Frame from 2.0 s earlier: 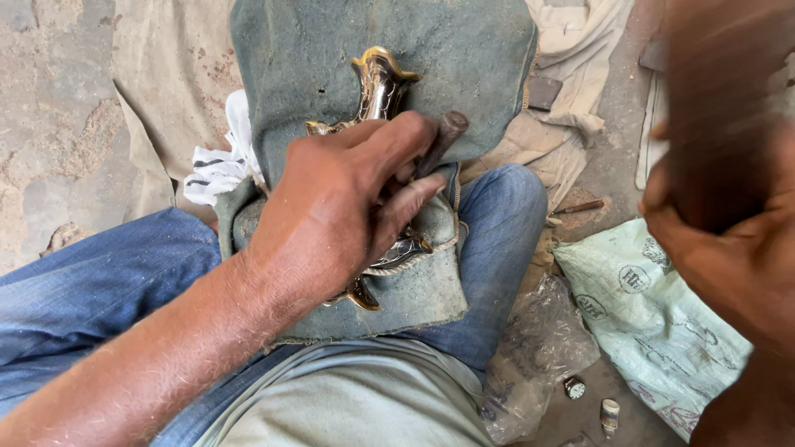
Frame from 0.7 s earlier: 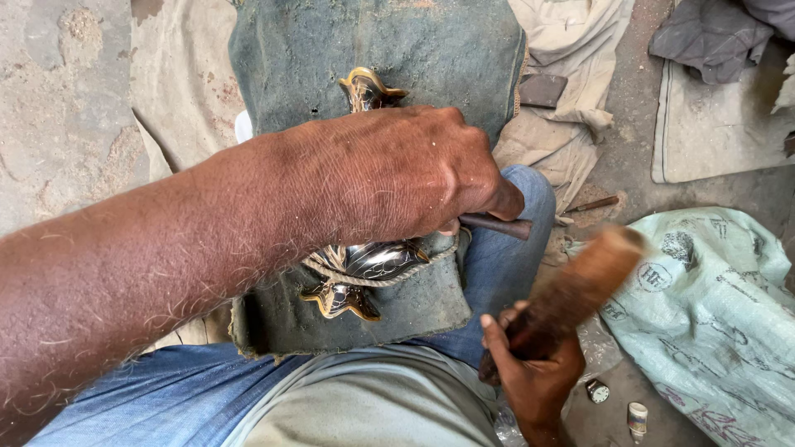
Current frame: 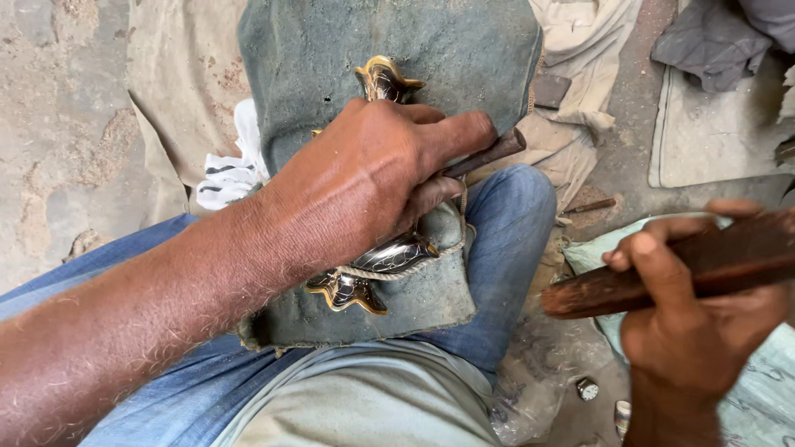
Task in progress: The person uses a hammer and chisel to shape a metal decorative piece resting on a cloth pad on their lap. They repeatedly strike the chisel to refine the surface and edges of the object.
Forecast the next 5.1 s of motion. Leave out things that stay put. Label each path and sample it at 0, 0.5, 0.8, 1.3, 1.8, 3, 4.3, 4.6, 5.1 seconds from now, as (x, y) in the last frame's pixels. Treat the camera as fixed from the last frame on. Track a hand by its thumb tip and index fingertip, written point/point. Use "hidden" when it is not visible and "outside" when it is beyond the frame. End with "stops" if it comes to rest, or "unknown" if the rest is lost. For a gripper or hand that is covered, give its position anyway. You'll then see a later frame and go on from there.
small metal chisel: (476, 159) (450, 147) (419, 147) (402, 158) (351, 114) (503, 185) (419, 131) (484, 153) (494, 174)
wooden mallet stick: (683, 267) (613, 148) (616, 86) (719, 54) (546, 250) (679, 234) (718, 55) (760, 170) (635, 237)
left hand: (457, 191)/(487, 134) (444, 185)/(446, 136) (427, 175)/(415, 138) (419, 177)/(398, 148) (385, 166)/(359, 137) (476, 156)/(527, 160) (428, 171)/(413, 120) (488, 176)/(504, 128) (480, 193)/(530, 144)
right hand: (637, 244)/(704, 215) (635, 204)/(651, 136) (616, 156)/(631, 88) (659, 171)/(680, 132) (504, 273)/(516, 259) (551, 252)/(577, 241) (658, 162)/(652, 105) (652, 175)/(709, 123) (559, 294)/(593, 256)

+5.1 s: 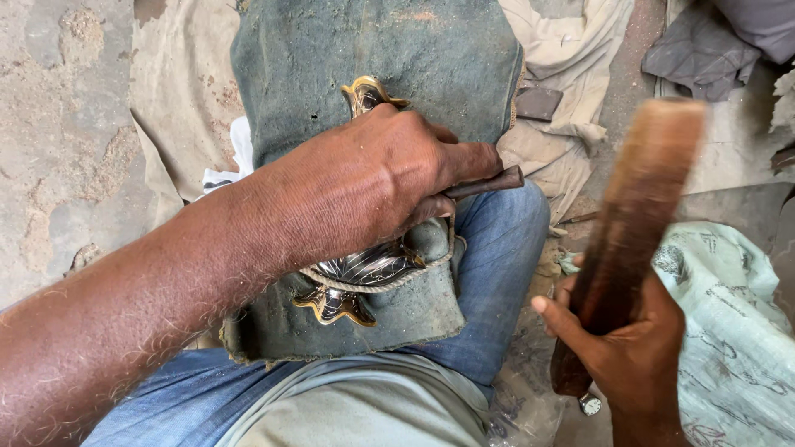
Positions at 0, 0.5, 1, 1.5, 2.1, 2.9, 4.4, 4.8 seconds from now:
small metal chisel: (475, 187) (486, 230) (494, 267) hidden hidden (390, 133) (454, 131) (475, 155)
wooden mallet stick: (624, 248) (595, 323) (570, 339) (520, 272) (529, 259) (526, 272) (780, 94) (689, 212)
left hand: (461, 206)/(509, 158) (465, 194)/(450, 212) (457, 243)/(459, 228) (370, 434)/(387, 427) (405, 385)/(418, 365) (403, 177)/(393, 129) (449, 166)/(453, 116) (463, 190)/(498, 139)
right hand: (549, 306)/(582, 268) (502, 333)/(532, 320) (477, 338)/(494, 345) (486, 267)/(502, 256) (489, 269)/(504, 262) (493, 272)/(507, 251) (631, 206)/(660, 139) (588, 263)/(631, 206)

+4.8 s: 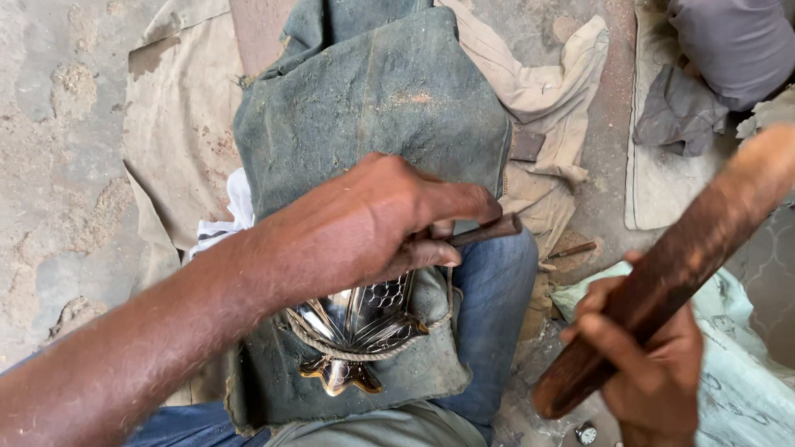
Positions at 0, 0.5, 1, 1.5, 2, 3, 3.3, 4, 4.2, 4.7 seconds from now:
small metal chisel: (475, 233) (482, 246) (479, 240) (444, 206) (420, 203) (383, 186) (396, 183) (413, 187) (429, 176) (469, 216)
wooden mallet stick: (671, 273) (583, 320) (593, 303) (597, 226) (572, 171) (594, 67) (608, 71) (577, 76) (716, 148) (580, 305)
left hand: (464, 267)/(495, 218) (458, 281)/(510, 235) (460, 268)/(506, 226) (437, 241)/(443, 196) (423, 238)/(405, 208) (406, 220)/(374, 202) (413, 221)/(386, 193) (424, 225)/(401, 198) (437, 222)/(428, 190) (454, 249)/(488, 192)
right hand: (581, 319)/(618, 263) (538, 371)/(588, 320) (574, 346)/(612, 290) (615, 271)/(631, 220) (621, 233)/(612, 163) (590, 133)/(581, 45) (599, 150)/(556, 100) (610, 150)/(617, 79) (693, 115)/(702, 91) (523, 359)/(551, 315)

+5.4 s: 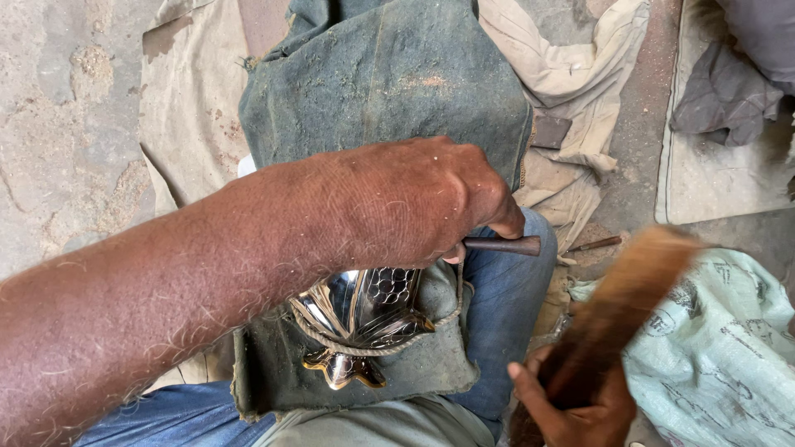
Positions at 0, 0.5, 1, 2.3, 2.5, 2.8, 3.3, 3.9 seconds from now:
small metal chisel: (489, 245) (503, 219) (467, 199) (396, 192) (399, 198) (477, 207) (486, 268) (491, 281)
wooden mallet stick: (596, 338) (558, 295) (608, 274) (754, 95) (607, 154) (699, 213) (555, 343) (589, 367)
left hand: (465, 246)/(515, 232) (460, 203)/(466, 214) (448, 228)/(489, 162) (411, 226)/(384, 196) (412, 229)/(382, 208) (455, 212)/(475, 191) (466, 245)/(498, 250) (473, 246)/(493, 257)
right hand: (515, 371)/(563, 318) (522, 339)/(545, 314) (555, 328)/(584, 294) (647, 193)/(653, 107) (634, 216)/(642, 169) (607, 283)/(643, 222) (491, 367)/(521, 348) (497, 364)/(522, 354)

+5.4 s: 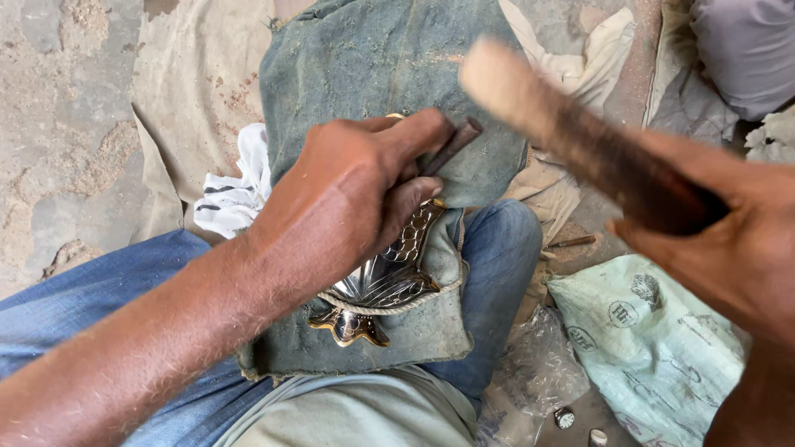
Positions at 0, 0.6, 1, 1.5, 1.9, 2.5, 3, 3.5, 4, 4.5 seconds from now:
small metal chisel: (447, 150) (417, 136) (488, 210) (489, 228) (485, 219) (476, 231) (474, 216) (470, 143) (457, 145) (440, 140)
wooden mallet stick: (590, 143) (619, 84) (652, 285) (624, 303) (637, 311) (577, 300) (658, 299) (609, 307) (673, 162) (683, 107)
left hand: (436, 189)/(435, 147) (432, 184)/(417, 144) (457, 191)/(500, 190) (468, 196)/(493, 211) (460, 199)/(509, 198) (469, 197)/(514, 209) (459, 211)/(505, 189) (467, 169)/(483, 137) (449, 181)/(452, 135) (437, 177)/(437, 134)
right hand: (624, 232)/(611, 159) (649, 176)/(677, 123) (556, 306)/(594, 259) (526, 320)/(551, 309) (536, 317)/(562, 306) (518, 321)/(541, 313) (540, 311)/(563, 300) (520, 312)/(537, 303) (597, 264)/(636, 209) (638, 214)/(646, 189)

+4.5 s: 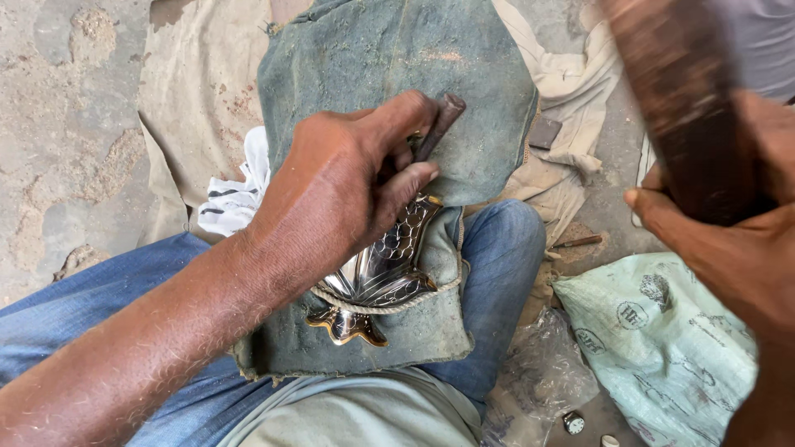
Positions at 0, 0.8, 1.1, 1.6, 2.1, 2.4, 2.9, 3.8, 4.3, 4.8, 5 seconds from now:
small metal chisel: (432, 135) (411, 132) (427, 143) (472, 153) (486, 204) (488, 201) (484, 192) (499, 238) (498, 245) (497, 242) (492, 238)
wooden mallet stick: (683, 99) (674, 101) (589, 126) (684, 166) (558, 298) (636, 318) (647, 278) (578, 328) (619, 362) (559, 323) (598, 351)
left hand: (430, 173)/(428, 130) (425, 167)/(394, 139) (431, 174)/(416, 142) (455, 181)/(465, 141) (463, 216)/(524, 192) (465, 222)/(535, 183) (456, 218)/(513, 172) (475, 241)/(487, 223) (486, 235)/(533, 241) (485, 232)/(514, 231) (457, 240)/(505, 229)
right hand: (640, 210)/(648, 185) (659, 193)/(662, 182) (646, 198)/(654, 158) (606, 245)/(637, 205) (491, 338)/(520, 312) (523, 332)/(549, 321) (539, 312)/(559, 302) (493, 363)/(524, 338) (505, 368)/(530, 355) (494, 362)/(516, 353) (499, 360)/(524, 349)

